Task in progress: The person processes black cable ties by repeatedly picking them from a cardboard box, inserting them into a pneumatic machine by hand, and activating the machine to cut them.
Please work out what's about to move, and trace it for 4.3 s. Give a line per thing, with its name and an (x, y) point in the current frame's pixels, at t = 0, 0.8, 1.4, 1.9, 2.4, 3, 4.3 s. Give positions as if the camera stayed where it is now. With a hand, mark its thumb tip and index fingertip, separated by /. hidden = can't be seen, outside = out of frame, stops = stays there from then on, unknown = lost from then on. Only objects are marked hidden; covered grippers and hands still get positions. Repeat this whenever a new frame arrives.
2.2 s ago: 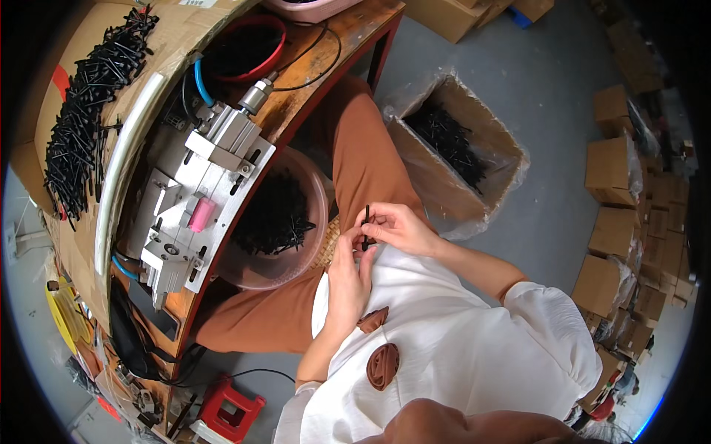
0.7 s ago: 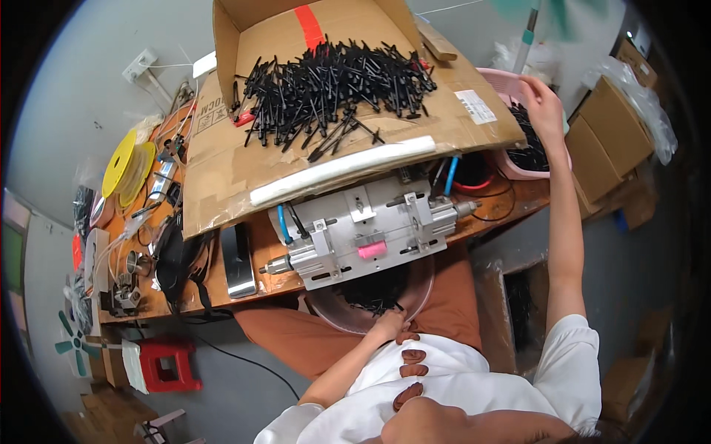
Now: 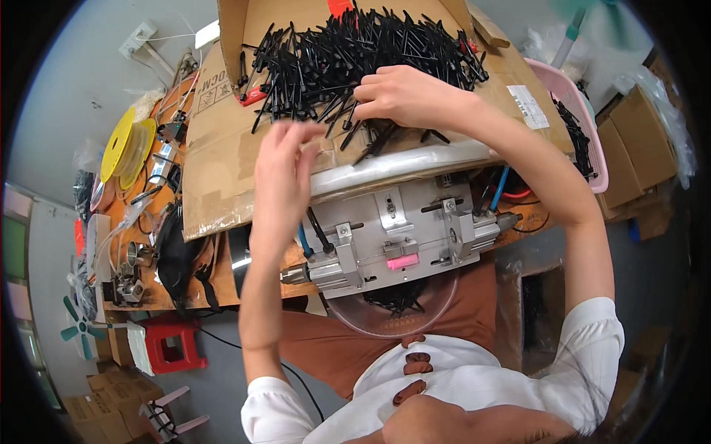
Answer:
black cable tie: hidden (299, 128) (284, 187) (396, 249) (399, 250) hidden hidden
black cable tie: hidden (373, 150) (448, 88) (503, 122) (457, 252) hidden hidden
left hand: (314, 149)/(318, 135) (298, 135)/(302, 120) (285, 200)/(286, 171) (406, 295)/(404, 259) (404, 299)/(403, 262) (367, 256)/(374, 222) (390, 309)/(397, 272)
right hand: (378, 112)/(362, 114) (403, 132)/(397, 127) (459, 86)/(430, 80) (542, 144)/(513, 128) (451, 275)/(457, 238) (541, 204)/(542, 193) (482, 77)/(463, 64)

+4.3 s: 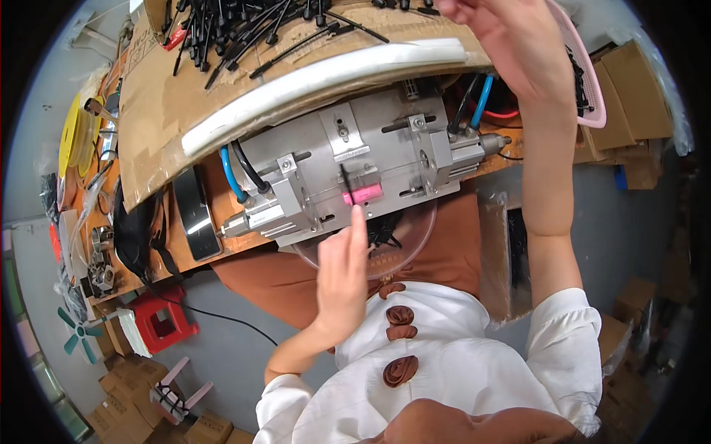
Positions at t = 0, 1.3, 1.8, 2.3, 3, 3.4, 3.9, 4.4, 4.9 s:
black cable tie: hidden hidden (274, 49) (238, 77) (358, 183) hidden hidden hidden hidden
black cable tie: (294, 50) (294, 50) (315, 55) (358, 67) (445, 105) (361, 186) hidden hidden hidden
black cable tie: hidden hidden hidden hidden hidden hidden hidden (294, 56) (215, 110)
left hand: (357, 254)/(358, 209) (319, 240)/(311, 186) (269, 56)/(277, 41) (258, 123)/(221, 54) (374, 238)/(367, 193) (359, 257)/(338, 212) (242, 89)/(243, 69) (261, 67)/(262, 52) (213, 125)/(224, 98)
right hand: outside (378, 241)/(361, 200) (348, 33)/(344, 25) outside (446, 184)/(448, 150) (379, 236)/(364, 204) (326, 49)/(294, 36) outside outside

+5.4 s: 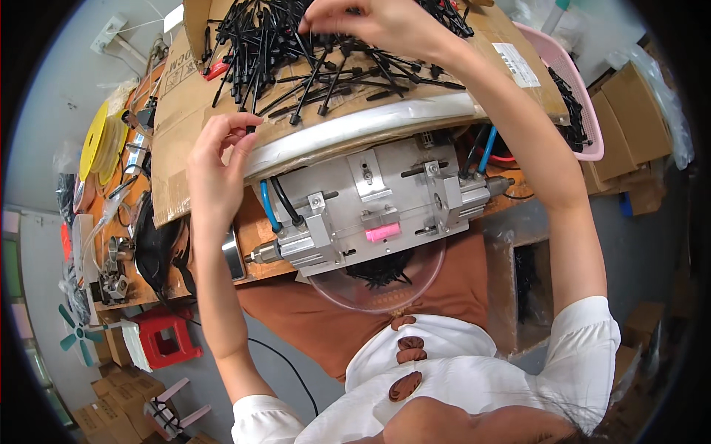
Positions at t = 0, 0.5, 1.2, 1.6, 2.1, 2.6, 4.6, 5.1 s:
black cable tie: (250, 129) (376, 215) (388, 233) hidden hidden hidden hidden hidden
black cable tie: (310, 39) (355, 124) (400, 223) (385, 219) hidden hidden hidden hidden
black cable tie: hidden hidden hidden (293, 106) (381, 215) hidden hidden hidden
left hand: (251, 138)/(253, 121) (383, 272)/(385, 232) (323, 165)/(320, 130) (300, 151)/(305, 132) (386, 274)/(387, 228) (331, 94)/(314, 86) (353, 227)/(356, 214) (425, 331)/(423, 341)
right hand: (314, 22)/(304, 21) (443, 23)/(421, 9) (404, 271)/(402, 234) (396, 268)/(387, 230) (325, 47)/(315, 46) (405, 269)/(398, 236) unknown

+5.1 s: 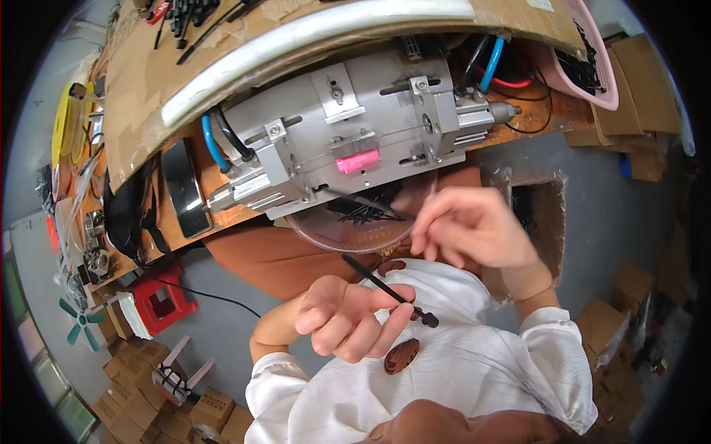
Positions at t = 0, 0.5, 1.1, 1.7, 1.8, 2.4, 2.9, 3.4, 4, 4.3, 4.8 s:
black cable tie: (389, 291) (392, 242) (349, 180) (354, 147) (356, 146) hidden hidden hidden hidden hidden hidden
black cable tie: (369, 204) (368, 214) (471, 176) (465, 116) (417, 141) (355, 152) (355, 159) (355, 159) hidden hidden hidden
black cable tie: hidden hidden hidden hidden hidden hidden (261, 1) (227, 66) (141, 35) (323, 147) (352, 148)
black cable tie: hidden hidden hidden hidden hidden hidden hidden outside outside outside (492, 4)
left hand: (410, 288)/(408, 302) (388, 274)/(402, 286) (380, 233)/(366, 206) (368, 208)/(363, 161) (365, 214)/(360, 164) (340, 228)/(325, 178) (233, 13)/(227, 9) (241, 77)/(226, 63) (144, 74)/(157, 58) (334, 215)/(330, 170) (361, 213)/(357, 161)
right hand: (428, 227)/(420, 235) (400, 279)/(390, 265) (438, 204)/(440, 170) (447, 187)/(448, 159) (414, 200)/(415, 153) (371, 209)/(357, 163) outside outside outside unknown

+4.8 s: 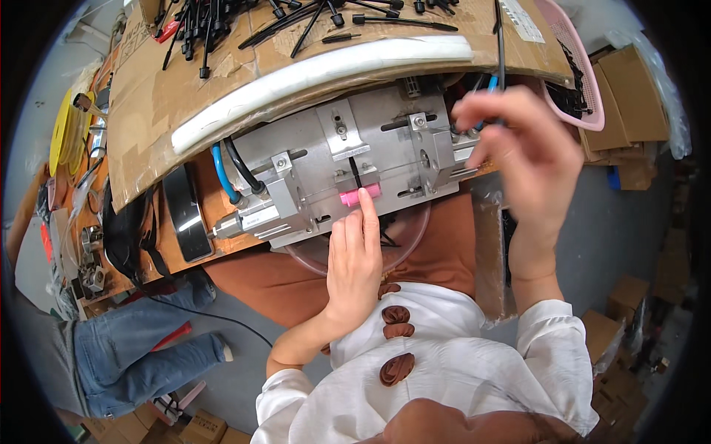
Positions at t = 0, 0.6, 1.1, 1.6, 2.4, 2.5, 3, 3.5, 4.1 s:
black cable tie: (500, 50) (358, 181) hidden hidden hidden hidden hidden hidden hidden
black cable tie: (208, 44) (208, 38) (359, 176) (361, 189) (365, 208) hidden hidden hidden hidden
black cable tie: hidden hidden hidden hidden (335, 182) (359, 179) (366, 193) hidden hidden
black cable tie: hidden hidden hidden outside outside (507, 15) (392, 181) (370, 188) hidden
black cable tie: hidden hidden hidden hidden (409, 17) (409, 17) (409, 17) (409, 17) outside
left hand: (364, 240)/(362, 191) (218, 70)/(221, 38) (372, 239)/(367, 191) (360, 210)/(361, 157) (348, 245)/(343, 193) (366, 245)/(364, 195) (364, 248)/(348, 196) (329, 165)/(328, 106) (285, 173)/(275, 123)
right hand: (476, 137)/(465, 85) (372, 236)/(362, 191) outside (380, 6)/outside outside (507, 19)/outside (400, 228)/(397, 187) (394, 219)/(382, 178) outside

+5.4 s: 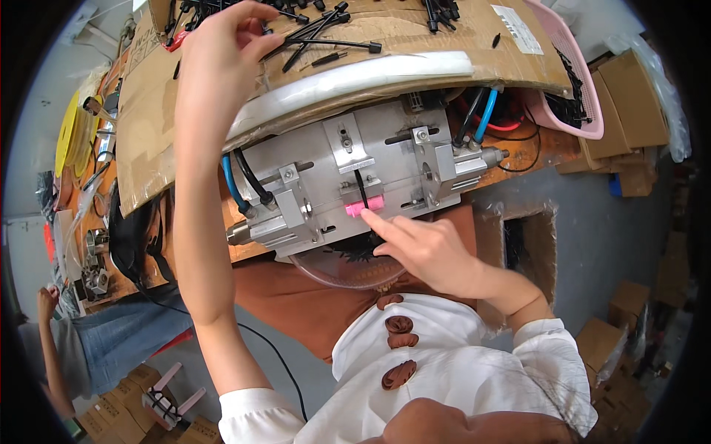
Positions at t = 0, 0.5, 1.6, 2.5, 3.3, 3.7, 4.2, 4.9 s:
black cable tie: (267, 30) (355, 193) hidden hidden hidden hidden hidden hidden
black cable tie: (333, 43) (358, 26) (381, 175) hidden hidden hidden hidden hidden
left hand: (265, 42)/(262, 13) (368, 254)/(369, 209) (362, 264)/(351, 220) (375, 272)/(371, 250) (383, 236)/(382, 222) (380, 233)/(380, 222) (387, 274)/(399, 256) (245, 24)/(256, 2)
right hand: (384, 237)/(368, 200) (369, 28)/(358, 18) (393, 238)/(379, 200) (233, 431)/outside outside outside outside outside

